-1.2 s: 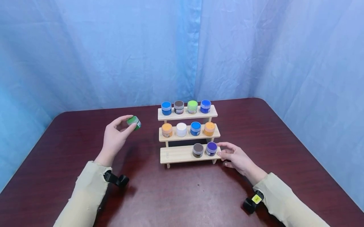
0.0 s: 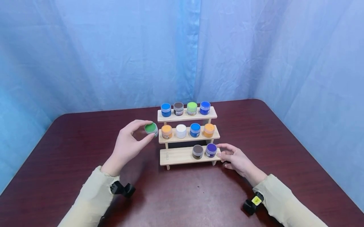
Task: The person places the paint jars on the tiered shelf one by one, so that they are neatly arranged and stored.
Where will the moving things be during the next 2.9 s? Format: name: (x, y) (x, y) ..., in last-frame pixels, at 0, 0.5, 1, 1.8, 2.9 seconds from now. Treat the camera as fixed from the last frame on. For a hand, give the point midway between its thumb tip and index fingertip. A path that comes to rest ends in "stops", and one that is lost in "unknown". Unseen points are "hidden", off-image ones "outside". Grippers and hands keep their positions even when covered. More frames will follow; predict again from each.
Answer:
dark green paint jar: (151, 130) (170, 140) (181, 149) (183, 153) (182, 153)
left hand: (158, 129) (176, 140) (187, 148) (188, 152) (189, 152)

